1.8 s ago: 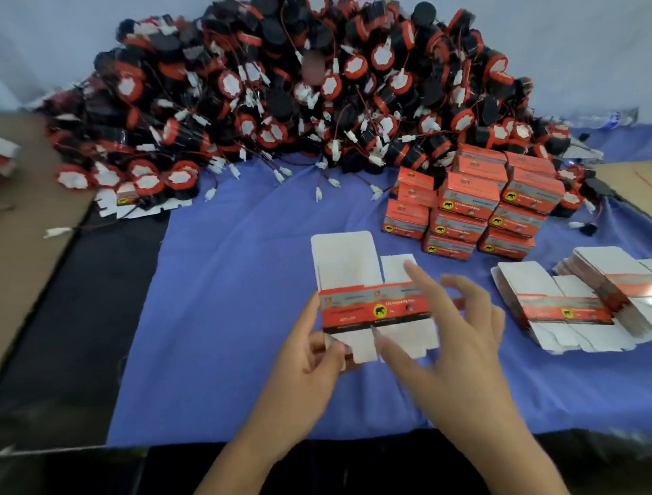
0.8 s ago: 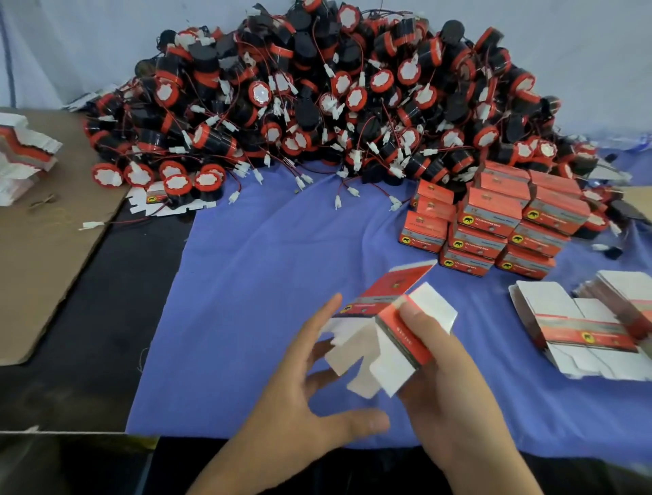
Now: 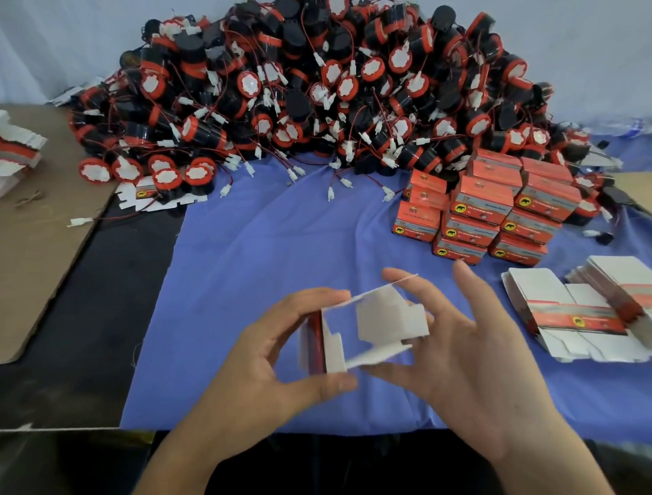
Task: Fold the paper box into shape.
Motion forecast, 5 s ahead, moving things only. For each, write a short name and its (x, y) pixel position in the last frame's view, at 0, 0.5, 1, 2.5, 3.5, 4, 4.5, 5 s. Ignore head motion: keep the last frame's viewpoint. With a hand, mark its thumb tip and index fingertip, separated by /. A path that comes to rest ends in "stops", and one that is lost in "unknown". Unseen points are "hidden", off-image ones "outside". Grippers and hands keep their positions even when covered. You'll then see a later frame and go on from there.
red and white paper box: (365, 329) (343, 347) (346, 349) (328, 342) (324, 334) (338, 340) (325, 313) (326, 328)
left hand: (352, 374)/(345, 298) (332, 387)/(337, 312) (336, 350)/(336, 294) (319, 335)/(330, 303) (314, 341)/(316, 295) (345, 386)/(319, 313) (317, 349)/(296, 307) (253, 351)/(271, 307)
right hand: (441, 270)/(382, 280) (363, 340)/(355, 305) (369, 336)/(358, 315) (329, 369)/(356, 319) (334, 375)/(381, 286) (333, 383)/(389, 261) (323, 345)/(348, 286) (391, 297)/(376, 286)

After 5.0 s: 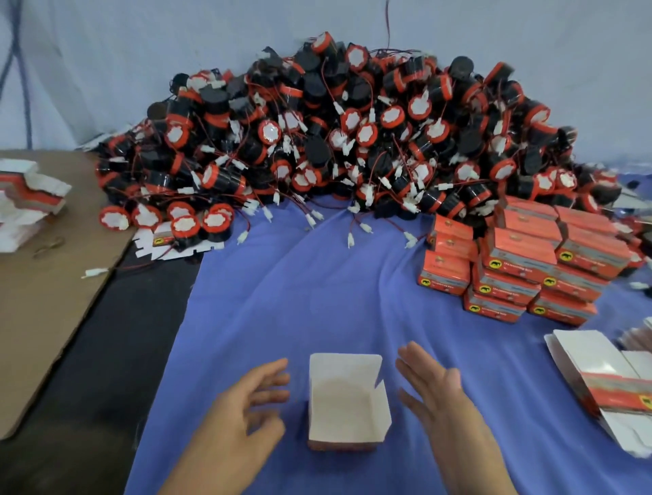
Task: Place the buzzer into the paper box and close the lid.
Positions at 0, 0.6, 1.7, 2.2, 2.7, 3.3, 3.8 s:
red and white paper box: (347, 408) (347, 408) (347, 408) (347, 408) (338, 387) (332, 380) (329, 389)
red and black wired buzzer: hidden (312, 170) (336, 272) (344, 399) hidden hidden hidden
left hand: (268, 423)/(288, 372) (312, 182)/(308, 172) (341, 299)/(336, 254) (356, 420)/(349, 382) (336, 429)/(340, 411) (322, 437)/(330, 395) (328, 433)/(331, 380)
right hand: (425, 368)/(405, 350) (310, 188)/(324, 176) (415, 247)/(406, 235) (419, 358)/(431, 366) (351, 373)/(349, 376) (322, 385)/(324, 390) (315, 398)/(313, 404)

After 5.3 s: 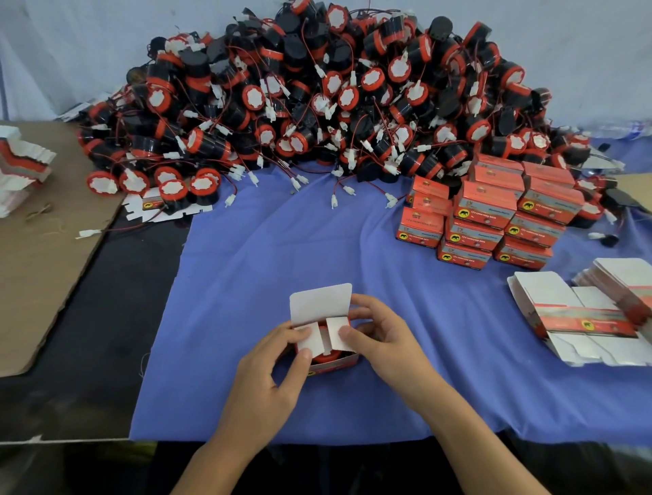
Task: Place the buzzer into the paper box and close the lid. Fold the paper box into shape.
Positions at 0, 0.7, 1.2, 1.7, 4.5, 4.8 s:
red and white paper box: (325, 339) (327, 349) (325, 347) (324, 348) (440, 176) (440, 176)
red and white paper box: (581, 318) (581, 318) (581, 318) (581, 318) (561, 318) (572, 324)
left hand: (304, 349)/(310, 332) (314, 389)/(308, 345) (312, 362)/(317, 344) (310, 367)/(313, 347) (546, 301)/(541, 291) (554, 334)/(544, 322)
right hand: (342, 327)/(338, 302) (340, 376)/(335, 327) (335, 358)/(326, 327) (344, 356)/(327, 328) (584, 322)/(604, 303) (573, 344)/(591, 340)

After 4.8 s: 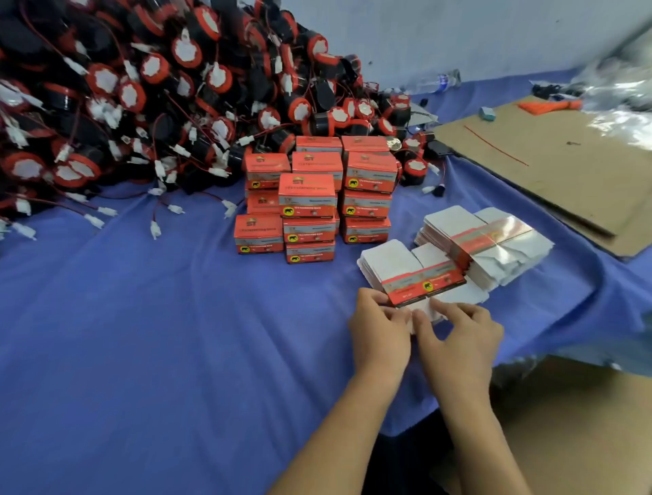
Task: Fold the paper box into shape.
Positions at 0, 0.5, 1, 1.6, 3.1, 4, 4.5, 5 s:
red and white paper box: (424, 284) (380, 297) (119, 426) outside outside outside (10, 483) (48, 457)
left hand: (403, 309)/(390, 302) (326, 314)/(337, 291) (132, 453)/(141, 423) outside outside outside outside (61, 478)/outside
right hand: (420, 312)/(435, 301) (374, 326)/(401, 252) (94, 447)/(152, 412) (29, 430)/(59, 446) (10, 453)/(23, 433) (79, 451)/(111, 453) (71, 465)/(106, 381) (101, 452)/(102, 423)

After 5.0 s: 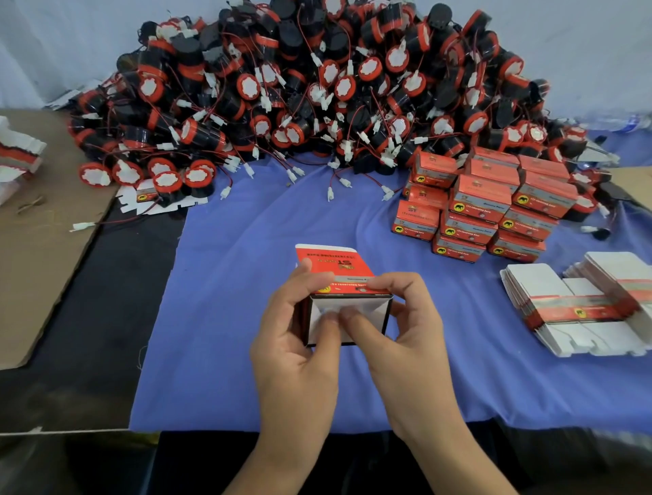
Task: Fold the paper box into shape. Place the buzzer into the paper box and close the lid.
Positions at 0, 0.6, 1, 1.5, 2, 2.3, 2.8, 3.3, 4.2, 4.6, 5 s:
red and white paper box: (343, 299) (373, 296) (366, 285) (346, 300) (337, 318) stops
red and black wired buzzer: (293, 135) (293, 135) (293, 135) (293, 135) (293, 135) (293, 135) (293, 130) (303, 145) (331, 245) (327, 317) (326, 324)
left hand: (329, 319)/(327, 278) (358, 318)/(350, 281) (374, 333)/(355, 264) (322, 334)/(313, 288) (301, 349)/(297, 298) (284, 247)/(288, 224) (302, 148)/(301, 128) (317, 146)/(305, 139) (357, 282)/(336, 242) (332, 336)/(325, 322) (317, 349)/(336, 328)
right hand: (347, 316)/(365, 295) (363, 321)/(406, 244) (344, 340)/(363, 240) (358, 327)/(361, 304) (377, 325)/(370, 310) (369, 215)/(345, 225) (301, 155)/(316, 126) (315, 164)/(318, 151) (389, 222)/(400, 225) (342, 285)/(358, 296) (345, 293)/(356, 304)

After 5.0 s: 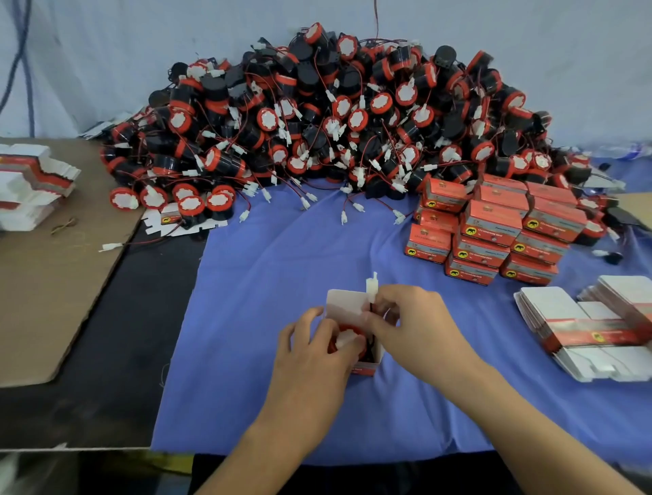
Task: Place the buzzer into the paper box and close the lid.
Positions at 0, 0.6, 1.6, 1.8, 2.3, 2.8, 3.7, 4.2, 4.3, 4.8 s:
red and white paper box: (354, 339) (351, 324) (342, 331) (343, 333) (355, 337) (354, 336) (351, 340) (349, 344) stops
left hand: (336, 368)/(355, 347) (357, 356)/(356, 330) (321, 364)/(340, 368) (325, 361)/(328, 350) (329, 358)/(338, 334) (336, 353)/(341, 336) (339, 349)/(332, 319) (344, 346)/(330, 316) (342, 342)/(333, 318) (338, 348)/(342, 324)
right hand: (364, 312)/(375, 322) (343, 322)/(348, 325) (331, 341)/(341, 360) (328, 335)/(324, 341) (406, 312)/(393, 297) (373, 337)/(363, 312) (364, 361)/(351, 317) (366, 358)/(349, 328) (367, 352)/(351, 323) (357, 360)/(358, 325)

